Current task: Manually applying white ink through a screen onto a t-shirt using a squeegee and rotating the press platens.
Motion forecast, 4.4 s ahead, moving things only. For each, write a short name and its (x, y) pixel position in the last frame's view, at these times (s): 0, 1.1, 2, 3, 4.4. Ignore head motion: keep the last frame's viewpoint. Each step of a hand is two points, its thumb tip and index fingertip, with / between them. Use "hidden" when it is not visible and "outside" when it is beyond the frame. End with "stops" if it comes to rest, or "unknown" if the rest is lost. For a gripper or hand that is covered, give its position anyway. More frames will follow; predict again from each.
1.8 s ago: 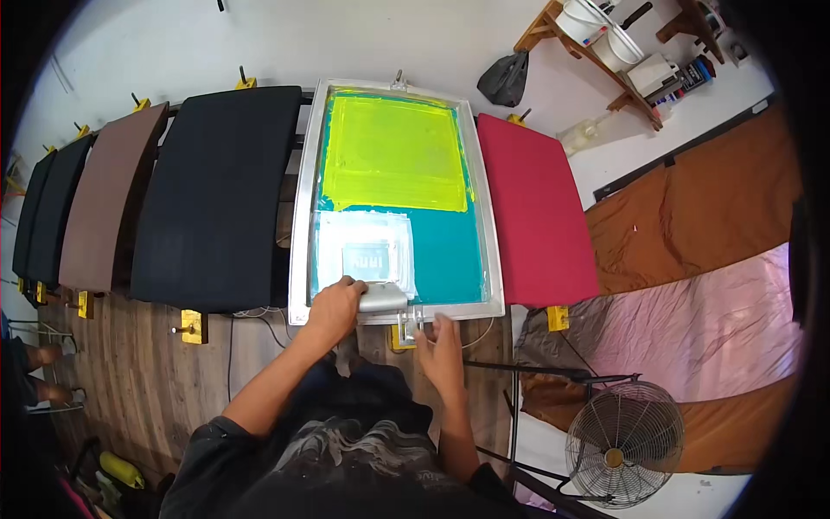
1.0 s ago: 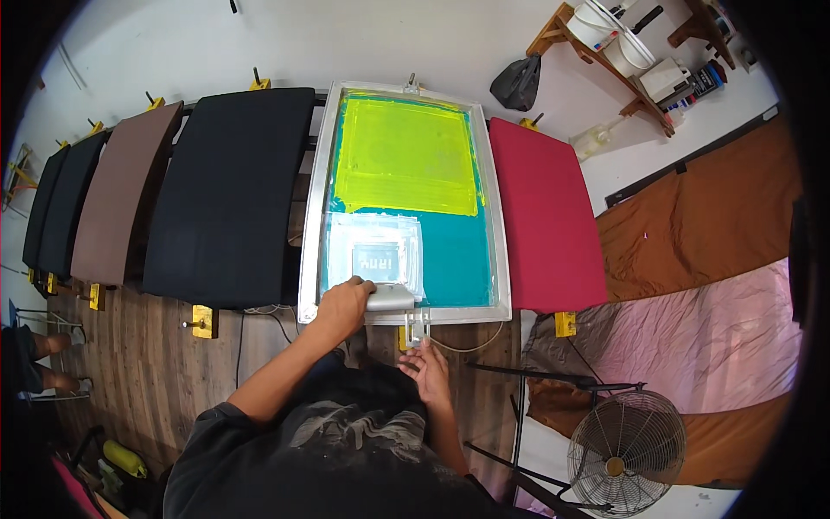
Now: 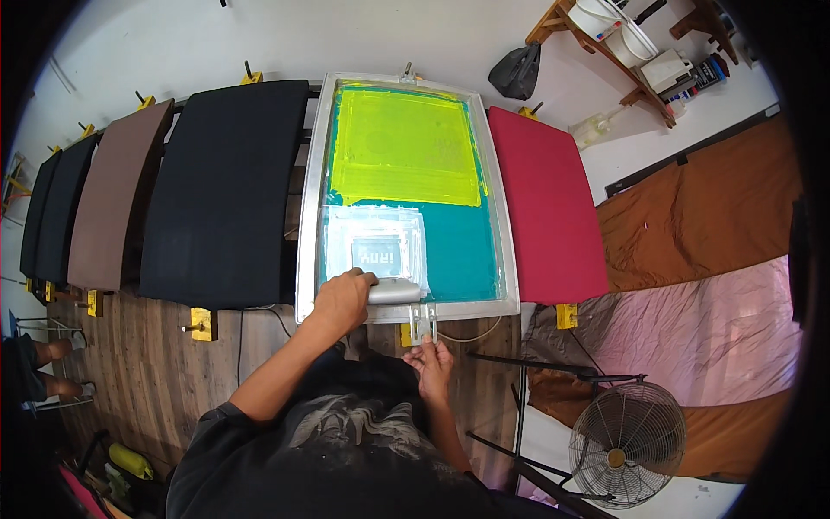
small aluminium squeegee: (386, 292) (388, 293) (379, 297) (383, 250) (373, 268)
left hand: (358, 297)/(371, 283) (360, 303)/(370, 285) (356, 303)/(368, 287) (361, 260)/(368, 251) (356, 273)/(368, 256)
right hand: (429, 338)/(421, 346) (428, 340)/(421, 349) (424, 355)/(432, 359) (402, 258)/(392, 250) (393, 275)/(382, 255)

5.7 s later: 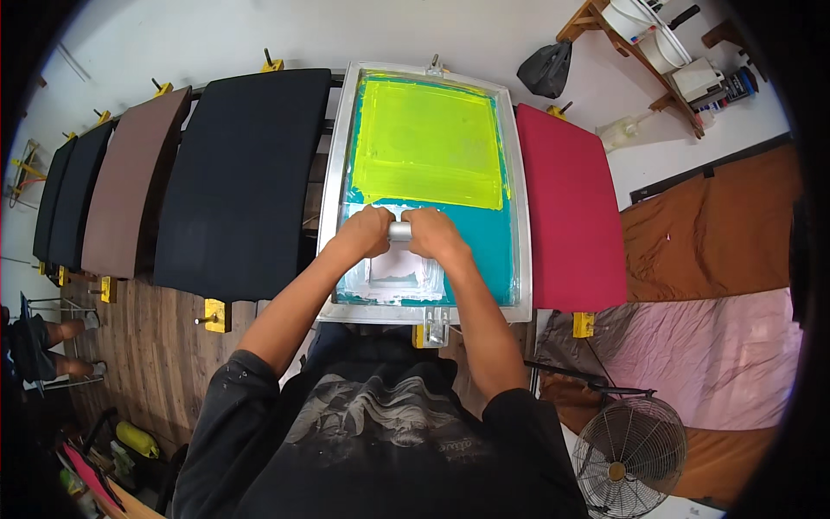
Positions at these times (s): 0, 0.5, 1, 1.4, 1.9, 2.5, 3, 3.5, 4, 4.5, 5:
small aluminium squeegee: (399, 232) (399, 247) (399, 284) (394, 232) (398, 287) (398, 247) (398, 288) (396, 221) (396, 211) (394, 233) (398, 257)
left hand: (375, 238)/(386, 230) (379, 254)/(390, 241) (379, 286)/(391, 274) (372, 239)/(384, 229) (375, 293)/(389, 278) (376, 254)/(390, 238) (374, 293)/(388, 281) (372, 224)/(383, 218) (372, 222)/(383, 204) (373, 240)/(384, 228) (373, 265)/(381, 253)
right hand: (419, 240)/(409, 230) (414, 254)/(407, 239) (418, 289)/(406, 272) (414, 243)/(404, 232) (418, 292)/(404, 276) (414, 252)/(405, 237) (415, 295)/(405, 280) (417, 232)/(405, 218) (415, 223)/(404, 209) (413, 240)/(404, 227) (415, 267)/(405, 255)

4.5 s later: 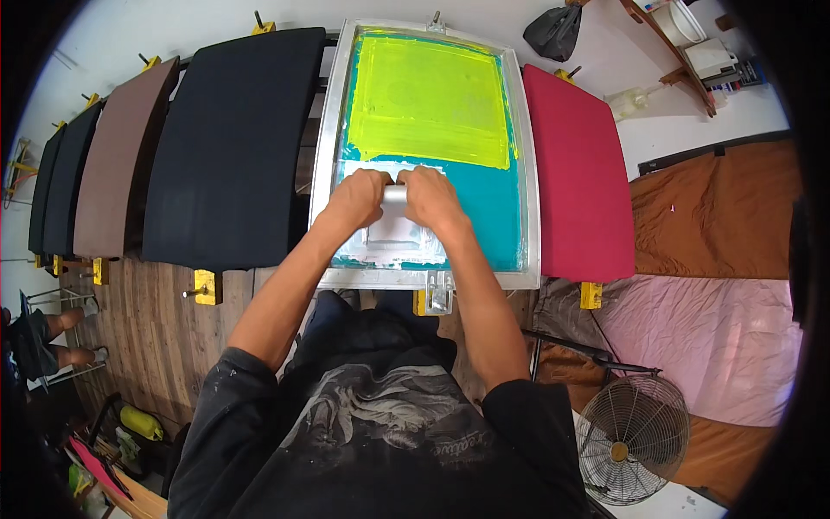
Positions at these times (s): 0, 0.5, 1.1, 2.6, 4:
small aluminium squeegee: (394, 193) (399, 219) (396, 255) (421, 190) (378, 236)
left hand: (372, 200)/(384, 188) (372, 227)/(380, 215) (370, 260)/(387, 245) (393, 198)/(406, 186) (359, 238)/(376, 226)
right hand: (414, 201)/(405, 187) (417, 229)/(407, 216) (419, 261)/(406, 244) (440, 200)/(428, 186) (399, 241)/(390, 223)

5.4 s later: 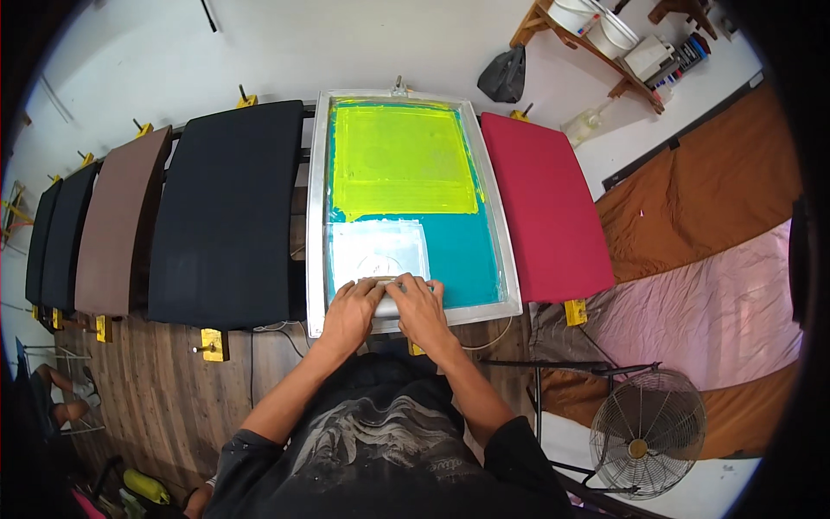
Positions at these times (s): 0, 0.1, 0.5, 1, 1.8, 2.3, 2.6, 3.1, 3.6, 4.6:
small aluminium squeegee: (385, 297) (383, 296) (384, 272) (387, 276) (385, 265) (386, 244) (387, 264) (387, 260) (378, 257) (380, 247)
left hand: (367, 305)/(380, 285) (364, 304)/(377, 284) (365, 275)/(375, 267) (366, 276)/(379, 264) (364, 269)/(373, 260) (360, 251)/(373, 238) (367, 269)/(374, 260) (361, 267)/(375, 256) (357, 261)/(373, 248) (356, 262)/(369, 250)
right hand: (404, 306)/(389, 291) (402, 306)/(388, 288) (403, 276)/(390, 262) (406, 276)/(394, 265) (405, 267)/(391, 254) (402, 253)/(392, 240) (403, 270)/(392, 257) (409, 266)/(393, 255) (402, 264)/(390, 251) (404, 257)/(388, 248)

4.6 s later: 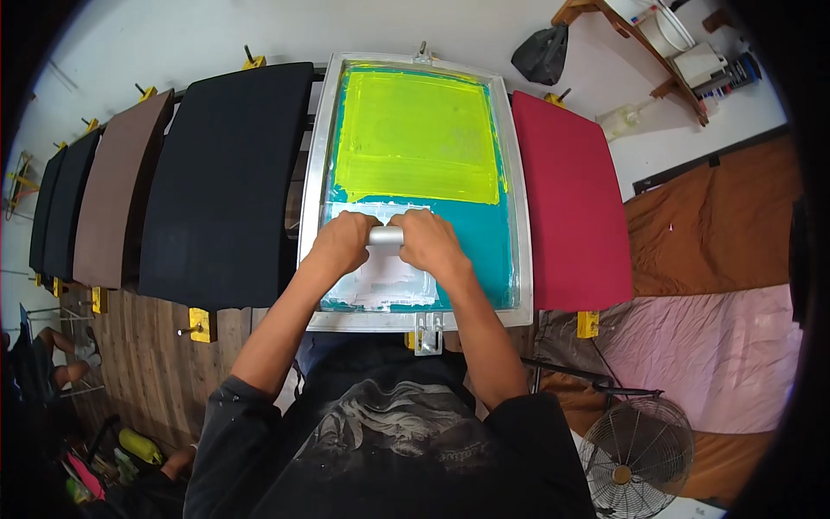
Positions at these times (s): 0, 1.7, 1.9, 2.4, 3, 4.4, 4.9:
small aluminium squeegee: (385, 235) (387, 249) (385, 265) (388, 260) (376, 234) (390, 241) (386, 303)
left hand: (357, 249)/(372, 236) (360, 266)/(373, 254) (358, 274)/(376, 254) (359, 265)/(376, 253) (353, 241)/(371, 227) (363, 250)/(374, 240) (362, 309)/(379, 291)
right hand: (411, 249)/(394, 236) (410, 266)/(396, 254) (408, 279)/(392, 257) (411, 269)/(396, 253) (401, 246)/(392, 233) (416, 253)/(399, 239) (407, 308)/(392, 293)

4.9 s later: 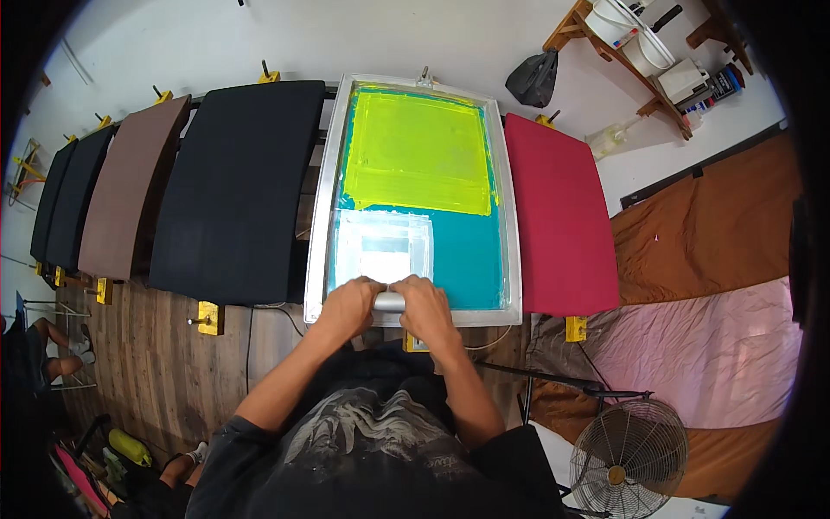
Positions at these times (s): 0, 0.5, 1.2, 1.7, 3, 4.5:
small aluminium squeegee: (388, 300) (389, 250) (396, 290) (400, 295) (397, 292) (392, 247)
left hand: (366, 305)/(382, 289) (361, 257)/(379, 245) (369, 295)/(386, 278) (371, 302)/(387, 285) (363, 297)/(381, 281) (370, 251)/(380, 243)
right hand: (407, 305)/(394, 290) (405, 260)/(397, 246) (414, 299)/(403, 276) (431, 342)/(418, 348) (435, 339)/(417, 349) (409, 255)/(401, 242)

